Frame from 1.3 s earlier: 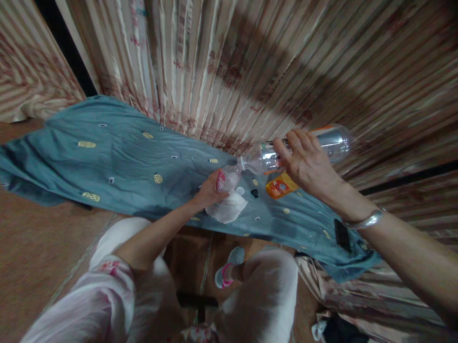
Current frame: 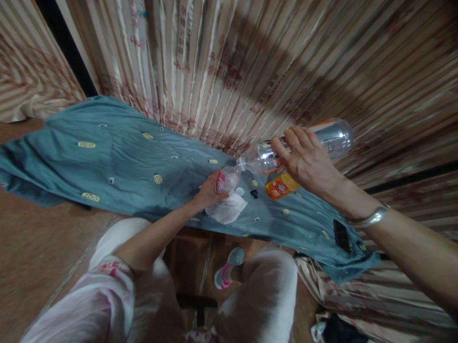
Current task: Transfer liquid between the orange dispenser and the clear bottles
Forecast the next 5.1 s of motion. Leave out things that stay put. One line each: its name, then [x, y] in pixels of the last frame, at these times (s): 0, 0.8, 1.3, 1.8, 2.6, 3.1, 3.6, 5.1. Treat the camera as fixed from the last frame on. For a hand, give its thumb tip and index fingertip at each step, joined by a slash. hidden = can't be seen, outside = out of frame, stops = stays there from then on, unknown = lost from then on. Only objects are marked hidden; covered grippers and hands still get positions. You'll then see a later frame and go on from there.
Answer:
large clear bottle with orange and black label: [299, 147] [300, 143] [300, 141] [299, 139] [300, 138] [288, 162] [284, 171] [273, 193]
right hand: [279, 158]/[270, 140] [278, 154]/[267, 139] [275, 152]/[268, 138] [271, 153]/[267, 137] [271, 152]/[266, 138] [282, 166]/[275, 150] [280, 183]/[277, 158] [257, 202]/[269, 196]

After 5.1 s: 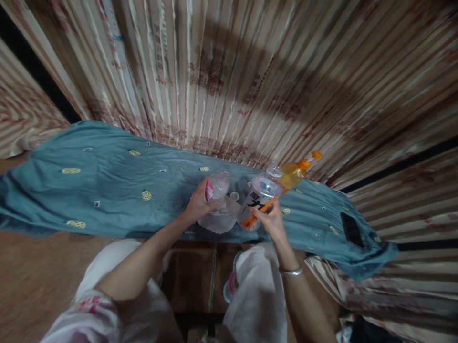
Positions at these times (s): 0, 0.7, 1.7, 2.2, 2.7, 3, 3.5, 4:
large clear bottle with orange and black label: [260, 197] [259, 194] [243, 164] stops
right hand: [249, 207]/[262, 199] [245, 203]/[258, 195] [226, 174]/[239, 172] [225, 178]/[240, 168] unknown

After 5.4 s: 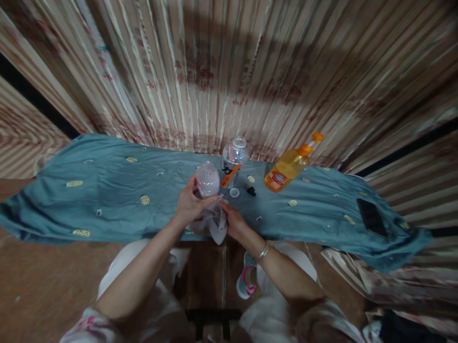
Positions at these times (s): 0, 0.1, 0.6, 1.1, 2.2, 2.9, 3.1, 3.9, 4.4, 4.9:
small clear bottle with pink label: [207, 182] [208, 183] [221, 194] [220, 188] [204, 191] [195, 182] [196, 183] [188, 181] [207, 191] [213, 198]
white tissue: [213, 222] [213, 223] [235, 192] [221, 177] [214, 179] hidden hidden [206, 220] [217, 229] [217, 229]
left hand: [218, 196]/[204, 177] [218, 197]/[203, 177] [230, 214]/[220, 189] [224, 212]/[217, 189] [216, 202]/[204, 191] [206, 190]/[193, 182] [205, 190]/[192, 182] [202, 189]/[185, 178] [217, 201]/[205, 187] [221, 208]/[212, 193]
right hand: [217, 197]/[214, 206] [220, 199]/[218, 207] [239, 189]/[221, 186] [205, 198]/[211, 182] [205, 190]/[205, 177] unknown

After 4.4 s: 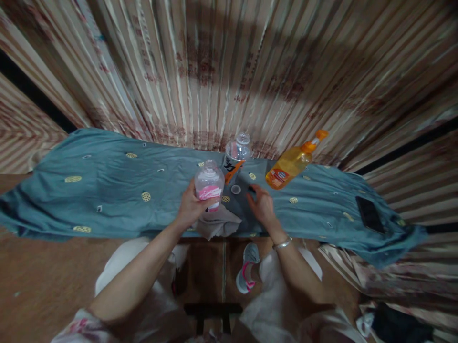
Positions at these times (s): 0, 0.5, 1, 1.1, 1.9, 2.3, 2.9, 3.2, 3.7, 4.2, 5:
small clear bottle with pink label: [210, 188] [215, 195] [214, 196] [214, 197] [212, 197] [213, 198] [213, 198] [214, 198] [213, 197] [213, 199] [228, 200]
black pump cap: [252, 190] [258, 186] [229, 172] [223, 175] [222, 176] [222, 176] [221, 180] [222, 178] [221, 179] [221, 176] [245, 173]
left hand: [219, 197]/[207, 183] [223, 204]/[214, 189] stops
right hand: [246, 195]/[245, 186] [252, 187]/[252, 183] [231, 183]/[223, 173] [229, 181]/[218, 176] [220, 186]/[224, 173] [222, 186]/[226, 175] [227, 186]/[216, 179] [223, 187]/[224, 173] [225, 184]/[227, 180] [221, 191]/[221, 166] [225, 193]/[235, 181]

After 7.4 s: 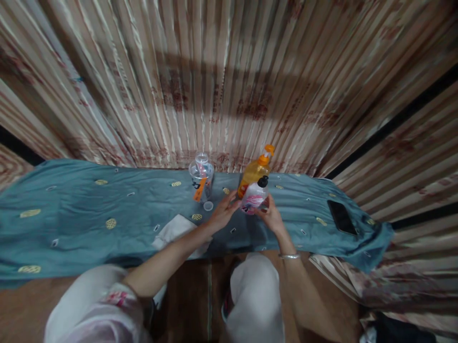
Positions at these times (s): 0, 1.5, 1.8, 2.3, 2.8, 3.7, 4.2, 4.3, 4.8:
large clear bottle with orange and black label: [202, 177] [186, 193] [187, 203] [187, 205] [189, 207] [189, 206] [187, 207] [186, 206] [185, 203]
white screw cap: [208, 206] [220, 193] [200, 183] [169, 191] [174, 193] [174, 193] [172, 191] [171, 191] [180, 187]
left hand: [240, 199]/[239, 191] [198, 198]/[183, 178] [196, 216]/[182, 190] [196, 218]/[185, 192] [199, 220]/[188, 194] [199, 219]/[188, 194] [198, 218]/[186, 194] [198, 217]/[186, 194] [198, 219]/[181, 191]

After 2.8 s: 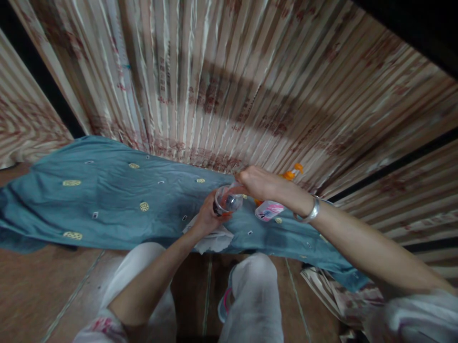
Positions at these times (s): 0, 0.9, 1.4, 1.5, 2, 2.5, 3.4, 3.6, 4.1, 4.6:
large clear bottle with orange and black label: [225, 203] [226, 202] [224, 202] [224, 201] [225, 199] [219, 194] [195, 173] [194, 173] [193, 174] [193, 176]
white tissue: [213, 239] [213, 239] [213, 239] [213, 239] [213, 239] [213, 239] [213, 239] [206, 229] [203, 208] [204, 219]
white screw cap: [234, 189] [235, 189] [232, 186] [231, 186] [232, 185] [225, 177] [197, 156] stops
left hand: [231, 216]/[223, 191] [232, 215]/[223, 191] [231, 214]/[221, 191] [231, 214]/[221, 191] [229, 215]/[215, 187] [224, 210]/[211, 183] [201, 186]/[187, 165] [201, 187]/[186, 167] [199, 192]/[180, 169] [192, 193]/[173, 170]
right hand: [231, 191]/[240, 189] [237, 193]/[236, 188] [230, 191]/[239, 189] [230, 191]/[239, 189] [218, 210]/[234, 176] [211, 201]/[224, 177] [201, 227]/[211, 204] [194, 243]/[198, 221] [202, 214]/[198, 205] [209, 226]/[200, 220]

